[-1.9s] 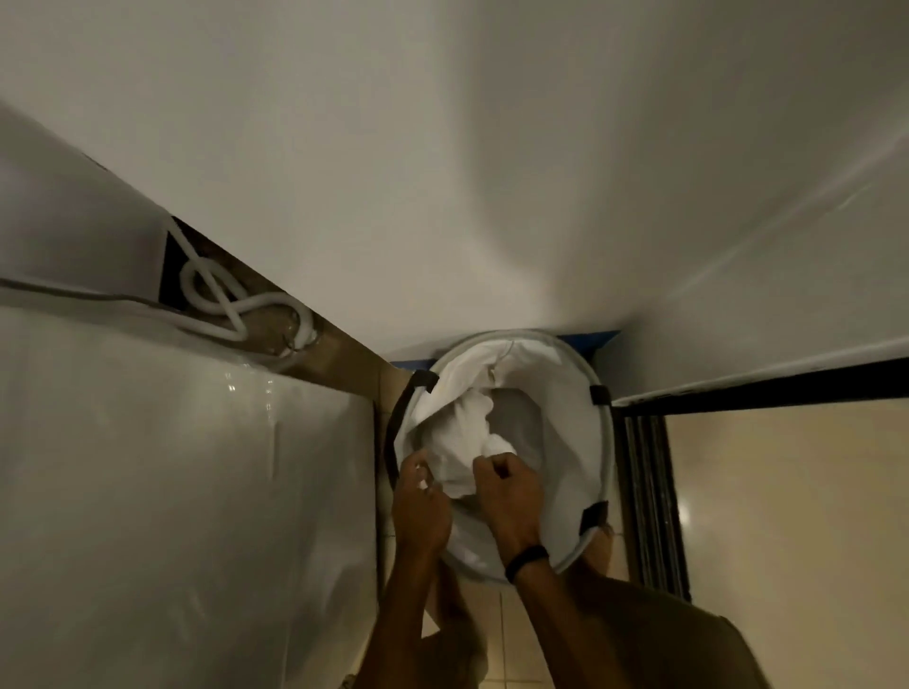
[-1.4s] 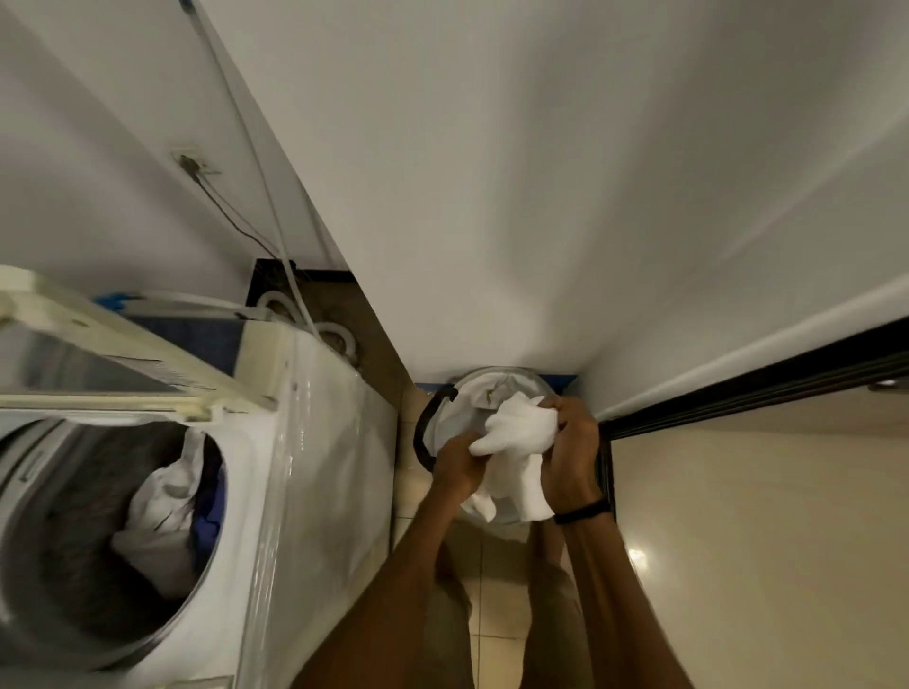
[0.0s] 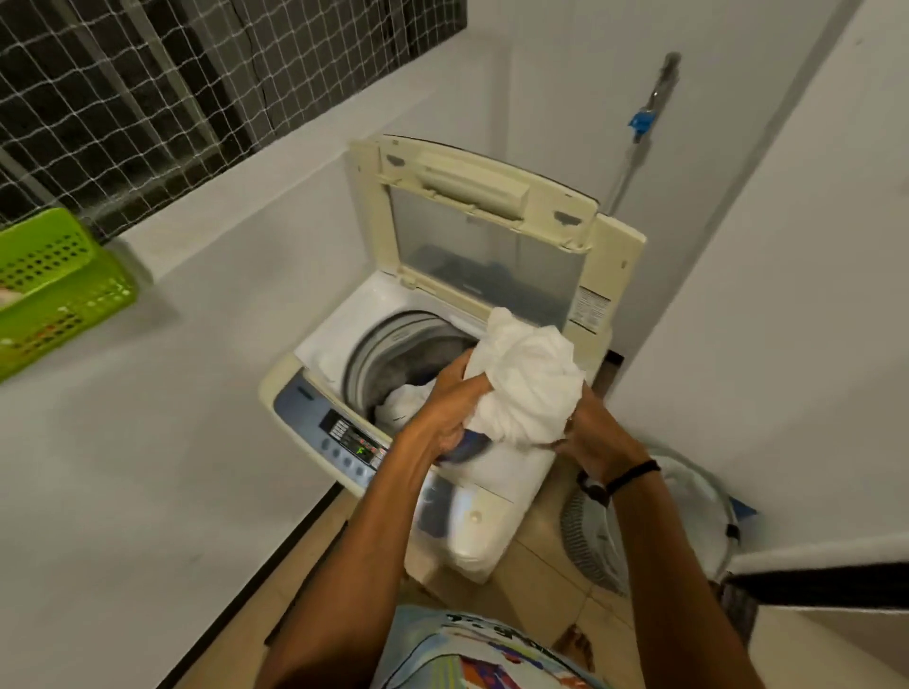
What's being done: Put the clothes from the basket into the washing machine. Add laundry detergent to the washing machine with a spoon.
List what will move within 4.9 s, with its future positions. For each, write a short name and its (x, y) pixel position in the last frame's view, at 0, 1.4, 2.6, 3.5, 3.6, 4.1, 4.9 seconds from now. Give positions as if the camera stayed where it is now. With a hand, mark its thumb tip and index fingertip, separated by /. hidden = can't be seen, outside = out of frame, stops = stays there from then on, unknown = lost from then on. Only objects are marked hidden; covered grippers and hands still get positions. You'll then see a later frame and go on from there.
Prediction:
white garment: (525, 381) (422, 390) (437, 361) stops
left hand: (500, 380)/(505, 360) (426, 370)/(417, 394) (455, 305)/(463, 327) (448, 311)/(439, 343) (439, 321)/(432, 347) (308, 281)/(298, 283) outside
right hand: (549, 395)/(542, 380) (439, 390)/(442, 404) (482, 328)/(472, 329) (469, 321)/(448, 341) (460, 334)/(443, 351) (355, 314)/(353, 318) (40, 270)/(64, 271)

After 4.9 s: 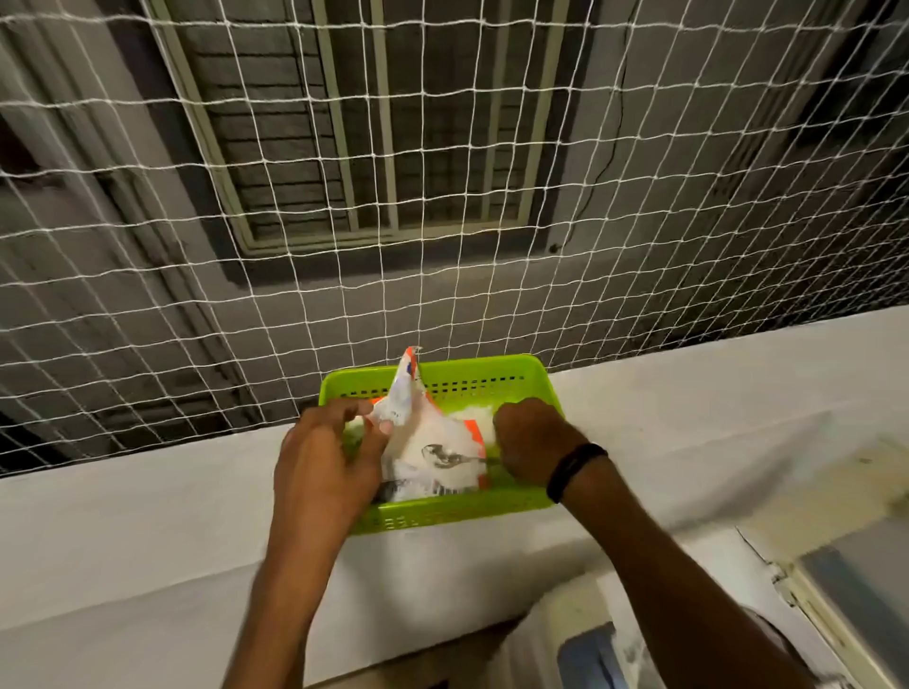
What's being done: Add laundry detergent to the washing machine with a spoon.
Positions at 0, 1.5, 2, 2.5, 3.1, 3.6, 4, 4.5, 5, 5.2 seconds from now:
metal spoon: (449, 456) (438, 443) (448, 432) (512, 440) (783, 559) outside outside outside outside (878, 662)
left hand: (387, 420)/(375, 411) (392, 403)/(391, 403) (385, 398)/(383, 376) (430, 392)/(432, 378) (741, 486)/(752, 475) (884, 633)/(894, 630) unknown
right hand: (496, 429)/(503, 428) (477, 434)/(470, 446) (504, 429)/(488, 436) (572, 451)/(556, 452) (877, 623)/(846, 610) outside outside outside outside outside

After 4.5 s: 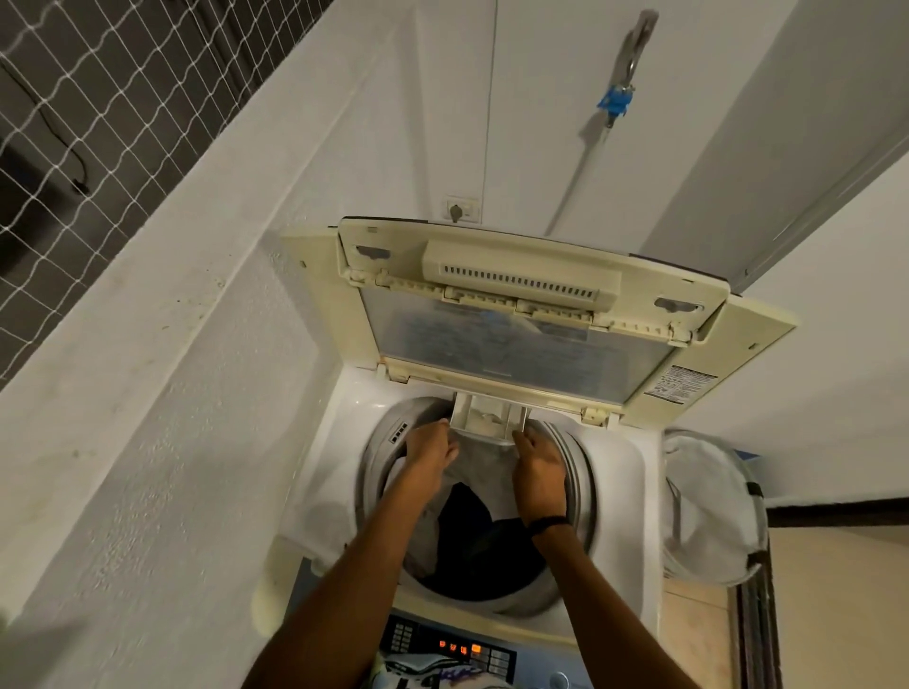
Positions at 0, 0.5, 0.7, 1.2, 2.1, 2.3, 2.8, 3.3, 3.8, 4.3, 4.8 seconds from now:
metal spoon: (496, 422) (470, 421) (415, 410) (71, 512) outside outside outside outside outside (330, 416) (494, 419)
left hand: (448, 427)/(453, 425) (399, 412)/(401, 408) (324, 405)/(323, 393) outside outside outside outside outside outside (239, 412)/(245, 407) (432, 410)/(438, 415)
right hand: (525, 469)/(514, 442) (489, 433)/(486, 429) (447, 431)/(442, 430) (164, 502)/(145, 507) outside outside outside outside (84, 514)/(46, 531) (401, 429)/(372, 429) (517, 445)/(505, 437)

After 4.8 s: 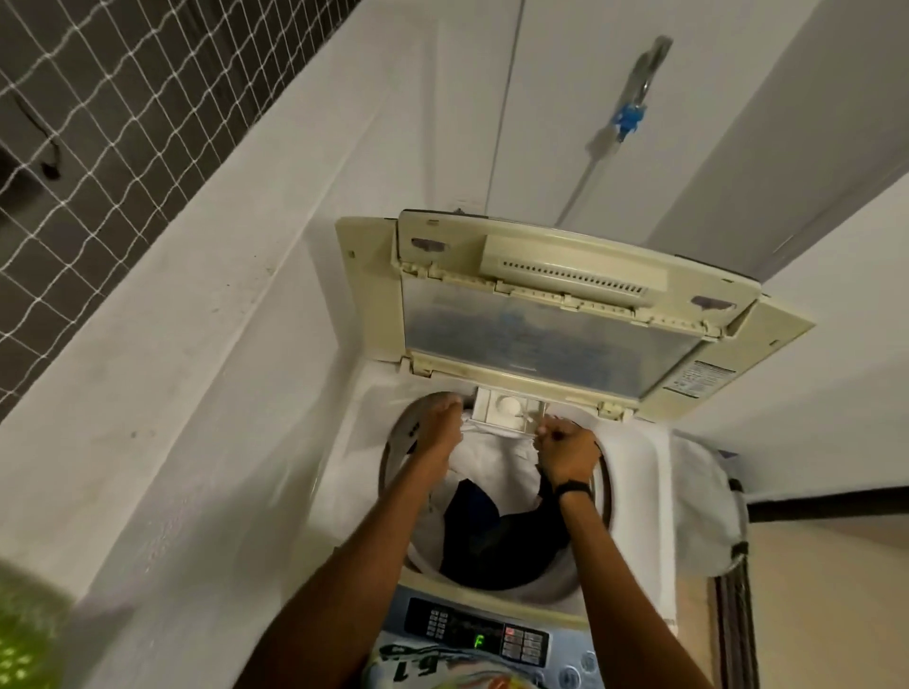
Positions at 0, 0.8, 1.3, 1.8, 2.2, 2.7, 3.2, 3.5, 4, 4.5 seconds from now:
metal spoon: (520, 411) (516, 421) (483, 414) (198, 432) outside outside outside outside outside outside
left hand: (460, 402)/(463, 408) (468, 412)/(474, 415) (412, 394)/(421, 391) outside unknown
right hand: (543, 435)/(531, 428) (520, 470)/(523, 443) (495, 437)/(498, 430) (273, 462)/(268, 444) outside outside outside outside outside (104, 555)/(67, 559)

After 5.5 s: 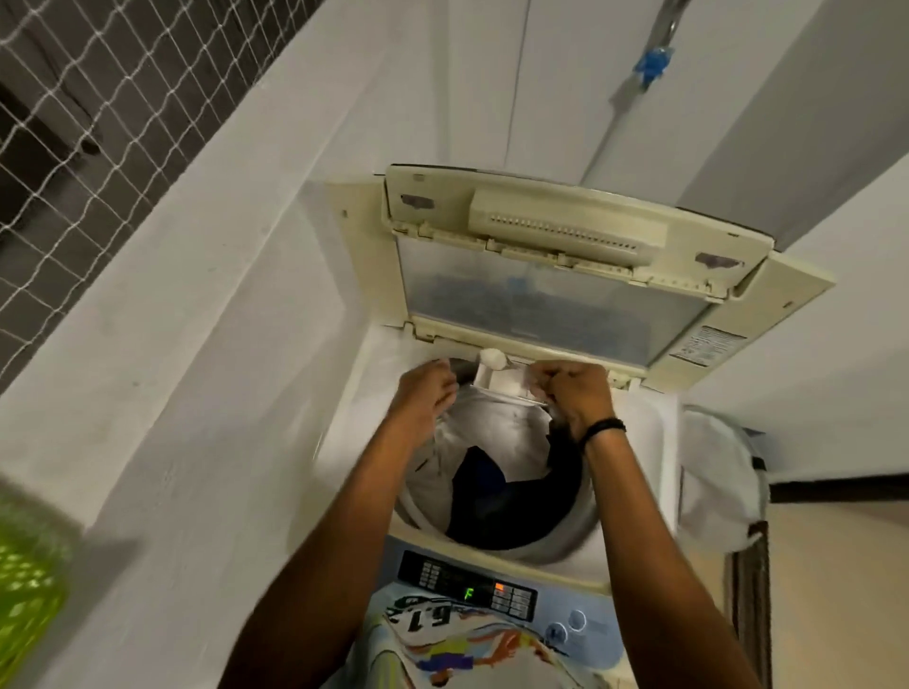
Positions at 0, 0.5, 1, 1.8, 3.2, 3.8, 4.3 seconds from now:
metal spoon: (504, 361) (525, 384) (485, 372) (136, 425) outside outside outside
left hand: (454, 367)/(458, 372) (470, 370)/(474, 383) (428, 350)/(435, 346) outside outside outside outside
right hand: (541, 385)/(531, 375) (553, 423)/(546, 396) (511, 397)/(511, 388) (226, 448)/(207, 435) outside outside outside

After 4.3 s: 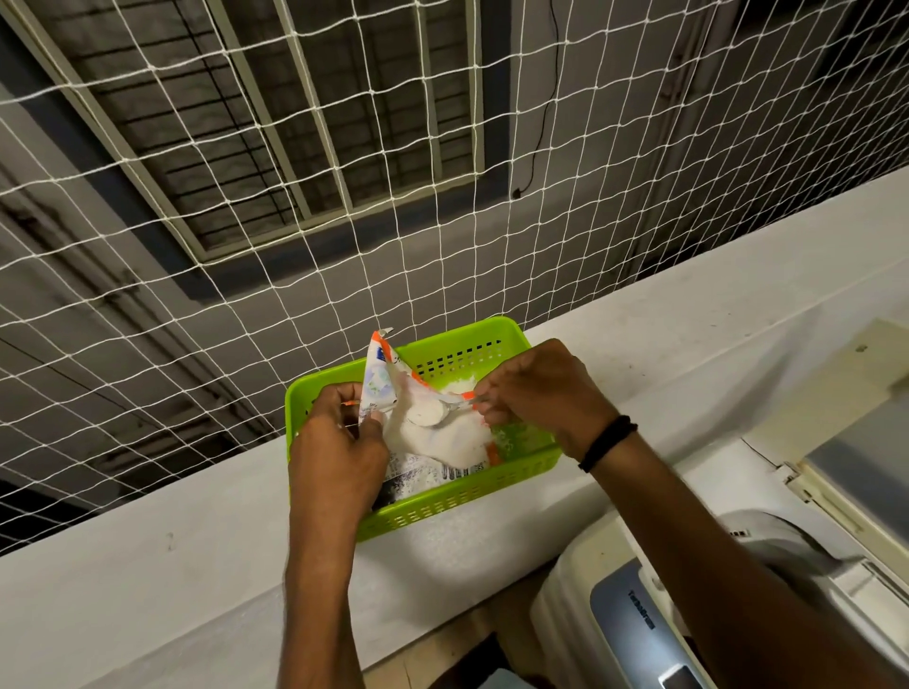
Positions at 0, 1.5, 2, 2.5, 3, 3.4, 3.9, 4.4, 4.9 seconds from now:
metal spoon: (443, 408) (877, 510) outside (908, 631) outside outside (871, 502) (685, 395) (479, 404)
white and orange detergent bag: (423, 433) (384, 414) (384, 414) (384, 414) (384, 414) (384, 414) (384, 414) (384, 414) (405, 425)
left hand: (375, 405)/(373, 387) (848, 431)/(851, 415) (845, 570)/(858, 560) (829, 594)/(856, 579) (831, 598)/(852, 572) (849, 582)/(850, 547) (837, 442)/(834, 394) (640, 350)/(637, 308) (382, 394)/(363, 372)
right hand: (483, 390)/(480, 401) outside outside outside outside outside outside/(908, 543) (754, 450)/(739, 428) (522, 388)/(505, 386)

